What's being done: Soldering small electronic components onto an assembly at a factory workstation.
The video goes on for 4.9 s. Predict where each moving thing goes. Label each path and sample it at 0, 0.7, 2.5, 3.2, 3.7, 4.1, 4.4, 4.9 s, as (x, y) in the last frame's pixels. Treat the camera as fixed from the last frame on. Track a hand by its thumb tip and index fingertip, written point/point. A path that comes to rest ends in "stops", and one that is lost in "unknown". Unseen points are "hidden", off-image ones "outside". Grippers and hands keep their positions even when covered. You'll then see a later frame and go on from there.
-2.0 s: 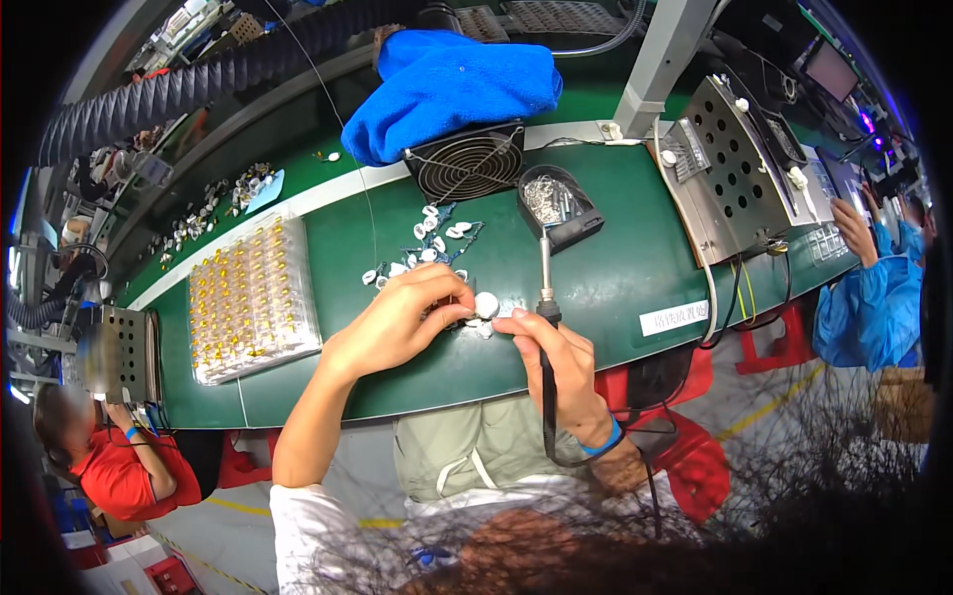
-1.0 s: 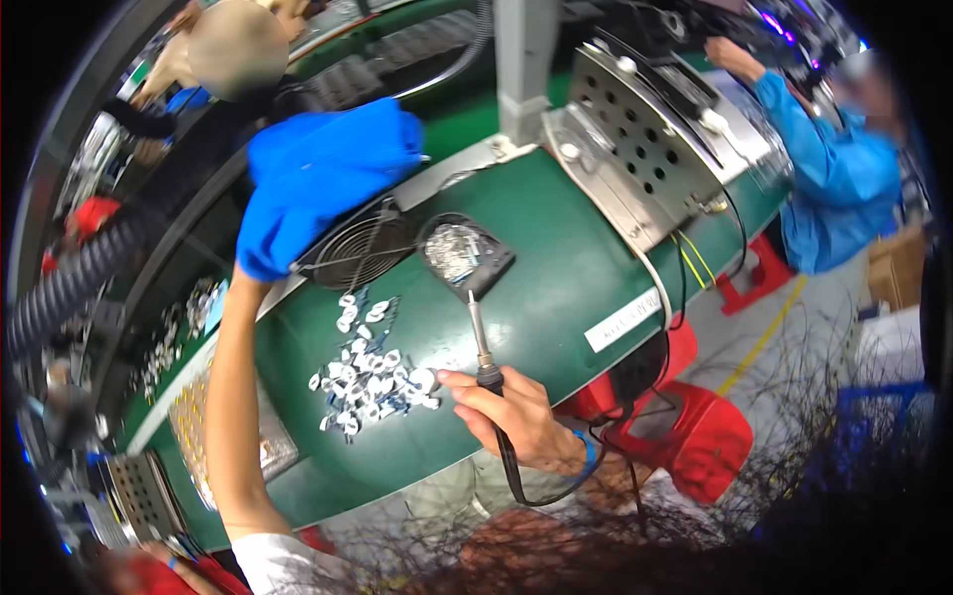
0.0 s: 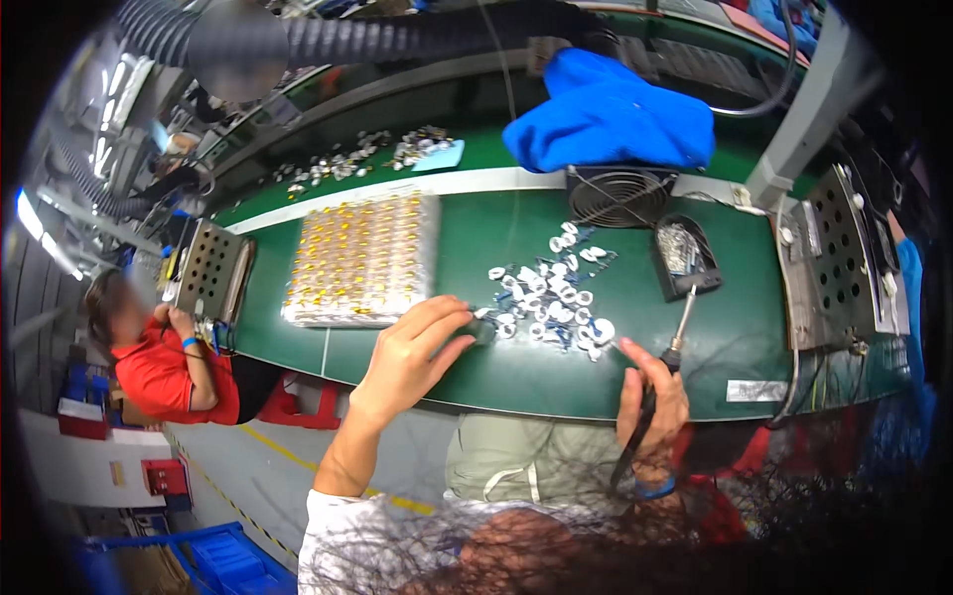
black-handled soldering iron: (669, 361) (664, 361) (627, 403) stops
left hand: (463, 339)/(467, 314) (344, 306)/(341, 298) (584, 330)/(592, 320) stops
right hand: (631, 370)/(639, 353) (626, 371)/(637, 352) (618, 409)/(639, 385) stops

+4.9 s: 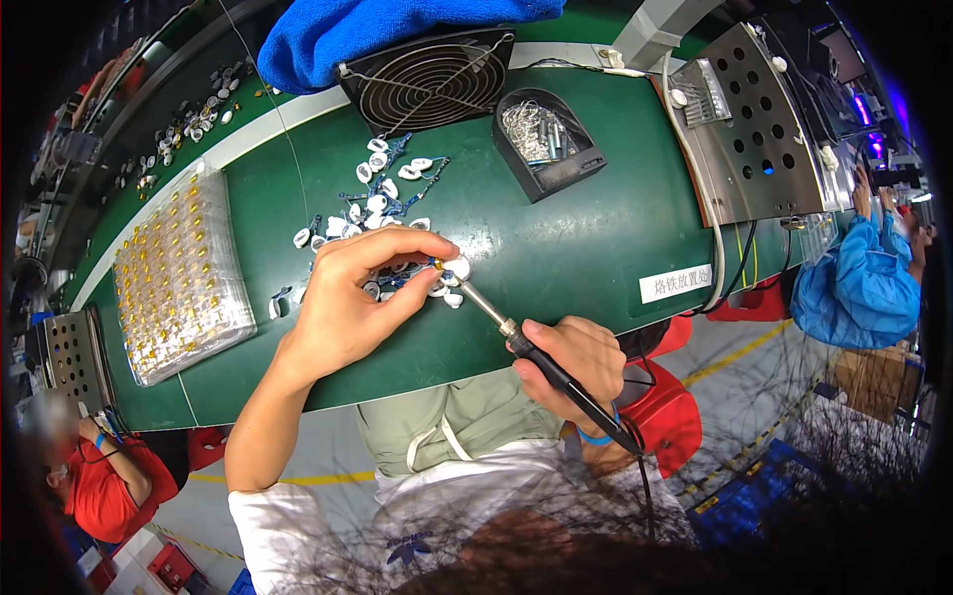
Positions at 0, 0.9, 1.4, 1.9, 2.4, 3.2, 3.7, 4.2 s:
black-handled soldering iron: (520, 345) (550, 250) (554, 250) (562, 264) (556, 276) (503, 283) (523, 267) (528, 274)
white earbud shell with circuit strip: (454, 271) (433, 268) (254, 209) hidden hidden hidden hidden hidden
white earbud shell with circuit strip: hidden hidden hidden hidden (316, 241) (455, 268) stops
left hand: (428, 277)/(443, 251) (415, 280)/(423, 268) (212, 221)/(213, 206) (183, 166)/(182, 143) (301, 254)/(304, 238) (426, 297)/(442, 280) (142, 290)/(137, 277) (174, 244)/(168, 232)
right hand: (514, 358)/(531, 319) (529, 246)/(552, 190) (518, 283)/(531, 238) (536, 285)/(545, 243) (522, 300)/(535, 261) (477, 311)/(471, 300) (479, 304)/(484, 284) (481, 307)/(490, 282)

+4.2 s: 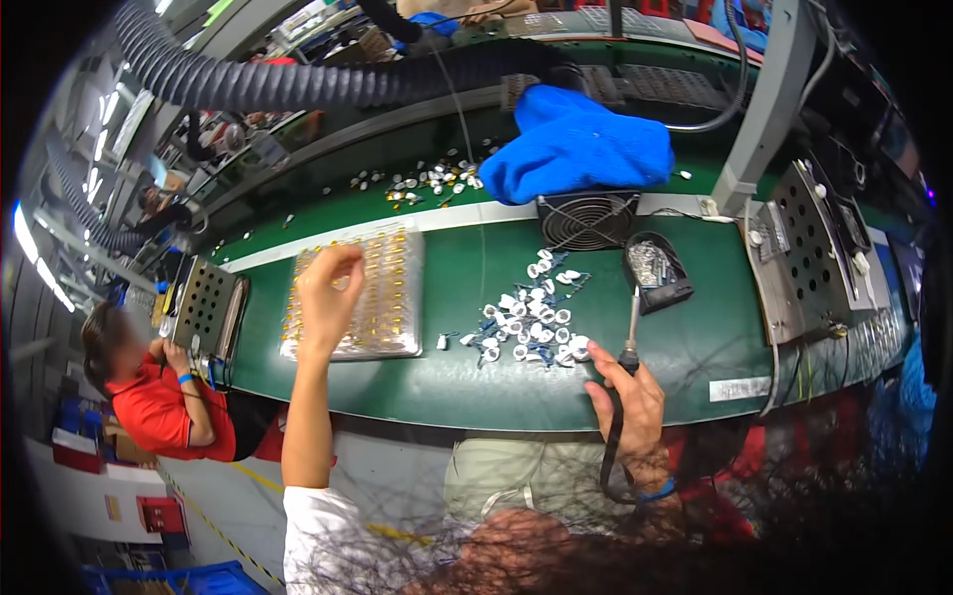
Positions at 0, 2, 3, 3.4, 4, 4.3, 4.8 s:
black-handled soldering iron: (628, 363) (616, 412) (625, 412) (616, 414) stops
left hand: (365, 266)/(365, 255) (565, 348)/(572, 341) (567, 349)/(579, 333) stops
right hand: (590, 385)/(602, 362) (611, 420)/(626, 393) (616, 421)/(637, 395) (610, 422)/(626, 397) stops

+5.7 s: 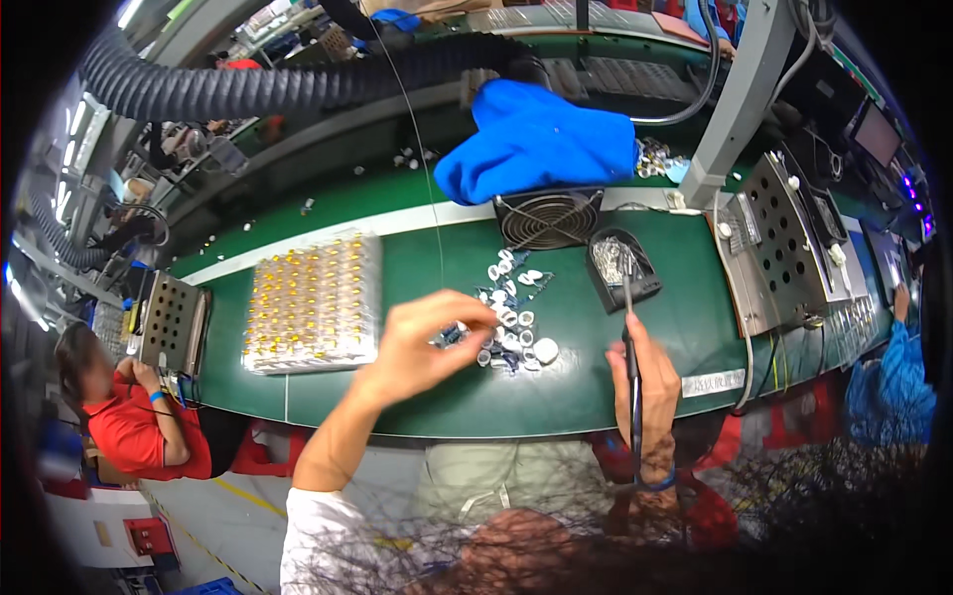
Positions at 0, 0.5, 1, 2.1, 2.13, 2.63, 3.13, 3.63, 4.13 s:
black-handled soldering iron: (630, 342) (610, 356) (623, 371) (588, 362) (588, 362) (572, 366) (584, 363) (596, 349) (615, 392)
white earbud shell with circuit strip: (488, 327) (404, 192) (404, 192) (404, 192) (404, 192) hidden hidden hidden hidden
left hand: (472, 330)/(482, 314) (347, 168)/(361, 155) (368, 204)/(370, 197) (339, 328)/(340, 313) (318, 323)/(317, 308) (277, 342)/(273, 326) (454, 324)/(474, 315) (459, 273)/(466, 264) (514, 304)/(522, 297)
right hand: (614, 355)/(628, 313) (581, 376)/(595, 345) (587, 385)/(592, 363) (551, 384)/(556, 367) (551, 383)/(559, 366) (542, 389)/(550, 366) (553, 387)/(564, 356) (568, 360)/(586, 334) (596, 398)/(629, 368)

